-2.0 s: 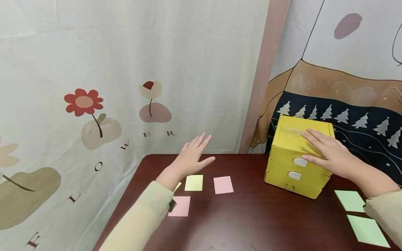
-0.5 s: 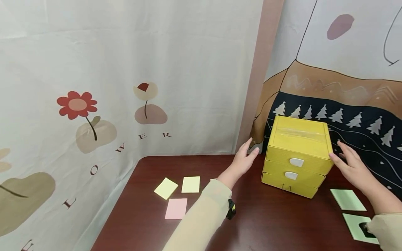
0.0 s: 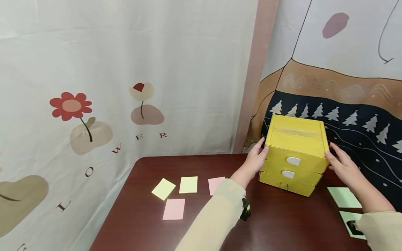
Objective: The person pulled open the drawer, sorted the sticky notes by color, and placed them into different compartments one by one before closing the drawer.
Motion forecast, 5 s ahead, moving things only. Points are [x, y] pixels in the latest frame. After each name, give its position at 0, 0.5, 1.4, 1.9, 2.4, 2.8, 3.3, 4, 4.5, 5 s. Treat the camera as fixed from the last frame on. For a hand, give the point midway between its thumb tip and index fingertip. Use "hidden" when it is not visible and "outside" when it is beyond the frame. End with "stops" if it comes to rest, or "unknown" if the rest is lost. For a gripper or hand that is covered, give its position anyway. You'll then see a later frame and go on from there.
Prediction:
yellow drawer cabinet: [294, 155] [295, 155] [291, 156] [288, 156] [285, 157] [281, 157] [274, 158] [265, 158] [259, 157] [253, 157]
yellow drawer with white handle: [294, 160] [294, 160] [290, 163] [289, 164] [285, 165] [282, 166] [275, 167] [267, 167] [262, 167] [256, 167]
left hand: [262, 142] [264, 142] [258, 144] [256, 145] [253, 147] [250, 149] [243, 150] [235, 152] [229, 153] [223, 153]
right hand: [324, 148] [322, 148] [316, 149] [313, 149] [310, 150] [306, 150] [299, 150] [289, 149] [282, 147] [275, 147]

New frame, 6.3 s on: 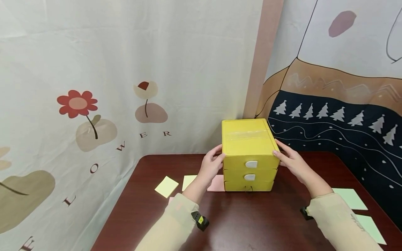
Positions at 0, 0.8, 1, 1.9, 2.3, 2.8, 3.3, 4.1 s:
left hand: [219, 148] [218, 146] [218, 146] [218, 145] [217, 145] [228, 151] [245, 161] [246, 161]

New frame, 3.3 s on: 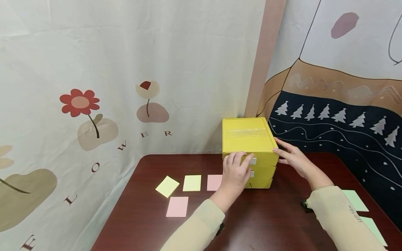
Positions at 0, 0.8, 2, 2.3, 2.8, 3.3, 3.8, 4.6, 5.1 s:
yellow drawer with white handle: [251, 160] [251, 160] [252, 163] [252, 164] [253, 165] [253, 166] [254, 167] stops
left hand: [246, 161] [248, 161] [249, 166] [251, 168] [250, 171] [252, 173] [252, 176] [252, 179] [252, 181]

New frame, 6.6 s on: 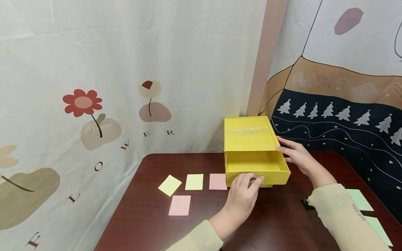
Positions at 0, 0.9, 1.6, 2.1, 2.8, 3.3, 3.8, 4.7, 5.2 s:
left hand: [256, 182] [231, 178] [184, 170] [170, 176] [162, 182] [162, 184] [162, 184] [161, 180] [161, 178]

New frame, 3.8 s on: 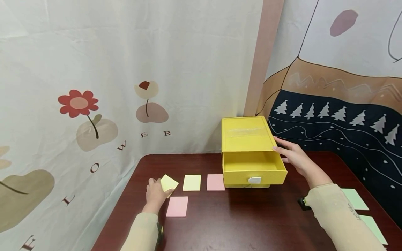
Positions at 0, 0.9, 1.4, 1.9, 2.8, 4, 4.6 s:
yellow sticky note pad: [168, 185] [169, 184] [168, 182] [168, 179] [174, 172] [187, 165] [195, 162]
left hand: [160, 185] [158, 181] [158, 179] [158, 180] [165, 175] [179, 170] [185, 168]

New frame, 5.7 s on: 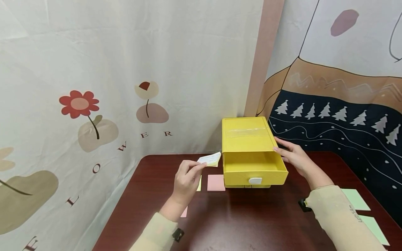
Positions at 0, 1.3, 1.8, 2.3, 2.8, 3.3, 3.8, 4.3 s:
yellow sticky note pad: [210, 160] [236, 162] [240, 162] [244, 162] stops
left hand: [198, 165] [226, 166] [230, 163] [232, 160] [235, 158] [234, 159] [234, 161] [235, 163]

